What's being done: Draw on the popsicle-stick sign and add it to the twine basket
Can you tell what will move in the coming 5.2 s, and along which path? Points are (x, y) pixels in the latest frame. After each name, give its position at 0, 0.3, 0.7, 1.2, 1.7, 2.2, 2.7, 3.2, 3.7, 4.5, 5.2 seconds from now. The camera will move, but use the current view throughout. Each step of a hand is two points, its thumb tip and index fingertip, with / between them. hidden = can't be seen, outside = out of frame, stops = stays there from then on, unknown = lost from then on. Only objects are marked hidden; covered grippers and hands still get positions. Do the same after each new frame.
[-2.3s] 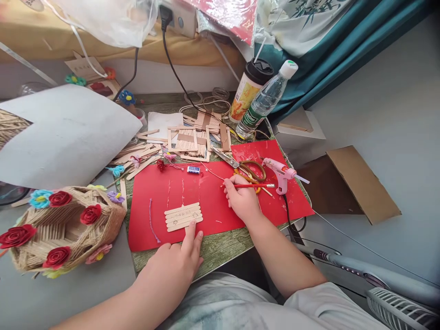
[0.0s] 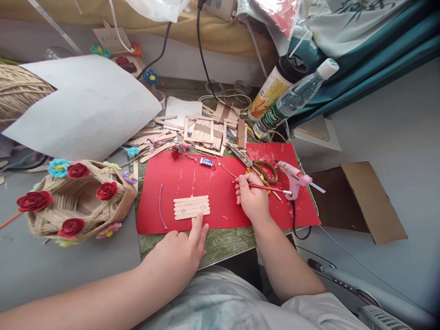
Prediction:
popsicle-stick sign: (192, 207) (192, 207) (192, 207) (194, 206) (194, 207) (193, 207) (204, 213) (185, 247) stops
red pencil: (262, 188) (262, 188) (263, 188) (264, 189) (264, 188) (266, 191) (243, 237) (240, 241) (252, 251) (269, 234) (266, 205)
red paper sheet: (195, 192) (195, 192) (195, 192) (195, 192) (195, 192) (195, 192) (195, 192) (195, 192) (197, 200) (189, 203) (176, 203)
left hand: (198, 249)/(207, 229) (198, 249)/(207, 228) (198, 249)/(207, 229) (198, 249)/(206, 228) (199, 248)/(206, 227) (199, 248)/(206, 228) (204, 249)/(208, 227) (216, 266)/(227, 244) (227, 276)/(233, 244) (235, 254)/(238, 230) (232, 259)/(227, 223)
right hand: (242, 175)/(238, 183) (242, 176)/(238, 183) (242, 175)/(238, 183) (242, 176)/(238, 184) (243, 176)/(239, 184) (243, 177)/(238, 182) (229, 213)/(223, 201) (227, 221)/(217, 208) (234, 234)/(223, 221) (244, 217)/(231, 208) (242, 196)/(233, 193)

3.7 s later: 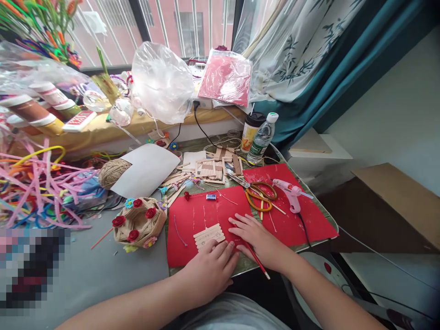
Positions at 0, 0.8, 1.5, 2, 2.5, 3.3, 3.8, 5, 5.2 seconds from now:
red pencil: (256, 259) (264, 238) (259, 215) (254, 206) (264, 215) (246, 245) (278, 233) (244, 203) (248, 206)
red paper sheet: (210, 221) (203, 223) (193, 223) (195, 223) (197, 221) (188, 211) (191, 219) stops
left hand: (235, 281)/(239, 253) (245, 267)/(246, 243) (242, 271)/(235, 238) (246, 262)/(238, 227) (242, 248)/(239, 220) (218, 217)/(214, 191) (228, 235)/(231, 219) (231, 238)/(230, 223) (231, 238)/(230, 223)
right hand: (240, 245)/(228, 233) (242, 226)/(232, 221) (239, 209)/(234, 209) (234, 203)/(233, 209) (243, 203)/(239, 202) (226, 229)/(221, 228) (258, 212)/(254, 209) (225, 198)/(226, 205) (226, 200)/(227, 203)

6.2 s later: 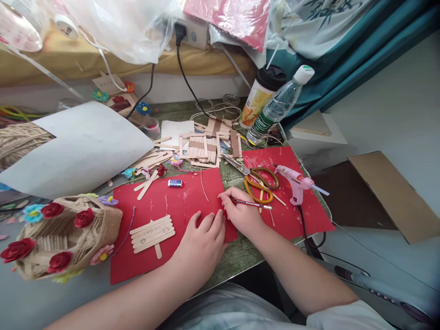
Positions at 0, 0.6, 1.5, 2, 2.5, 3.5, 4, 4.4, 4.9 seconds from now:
red pencil: (246, 203) (247, 197) (250, 197) (249, 195) (246, 195) (245, 194) (246, 193) (246, 193) (251, 192)
right hand: (222, 195)/(221, 202) (223, 192)/(221, 197) (224, 194)/(227, 199) (225, 193)/(228, 200) (222, 191)/(224, 197) (220, 193)/(223, 199) (221, 192)/(224, 200) (222, 192)/(225, 200) (228, 188)/(228, 196)

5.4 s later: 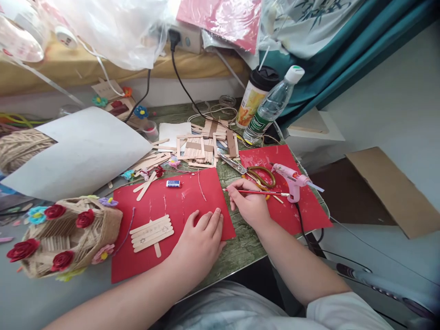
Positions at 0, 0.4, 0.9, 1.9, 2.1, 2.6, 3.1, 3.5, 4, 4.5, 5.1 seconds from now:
red pencil: (257, 192) (247, 191) (249, 193) (250, 194) (249, 197) (246, 193) (246, 196) (250, 194) (271, 191) (274, 197) (250, 198)
left hand: (225, 239)/(224, 217) (225, 239)/(224, 216) (222, 239)/(226, 218) (225, 239)/(224, 216) (224, 239)/(224, 215) (224, 239)/(224, 216) (224, 240)/(225, 216) (224, 240)/(225, 217) (227, 243)/(228, 228) (233, 269)/(223, 266) (241, 252)/(233, 227)
right hand: (230, 185)/(230, 190) (222, 192)/(225, 199) (224, 191)/(226, 198) (226, 190)/(228, 198) (225, 191)/(225, 196) (221, 192)/(226, 201) (222, 194)/(225, 203) (226, 189)/(228, 197) (251, 178)/(244, 183) (255, 181)/(243, 184) (238, 196)/(231, 199)

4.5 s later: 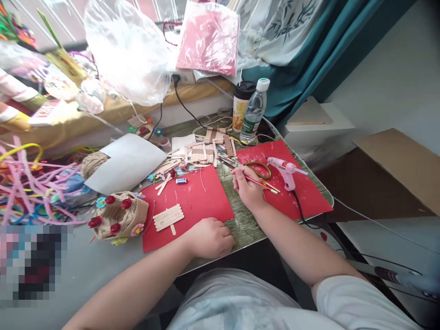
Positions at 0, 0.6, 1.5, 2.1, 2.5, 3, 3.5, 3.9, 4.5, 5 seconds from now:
popsicle-stick sign: (168, 217) (168, 217) (168, 217) (168, 217) (168, 217) (175, 215) (194, 211) (211, 208) stops
red pencil: (257, 182) (240, 185) (241, 180) (246, 186) (244, 196) (234, 204) (240, 192) (243, 192) (232, 200) (246, 198)
left hand: (231, 245)/(224, 244) (237, 231)/(230, 211) (234, 231)/(231, 212) (233, 234)/(230, 218) (154, 267)/(160, 256) (174, 230)/(177, 209) unknown
right hand: (238, 170)/(233, 174) (228, 183)/(227, 188) (223, 179)/(224, 185) (230, 177)/(228, 176) (228, 191)/(225, 185) (224, 196)/(219, 190) (231, 188)/(227, 181) (231, 184)/(227, 181) (217, 193)/(215, 187) (227, 182)/(225, 185)

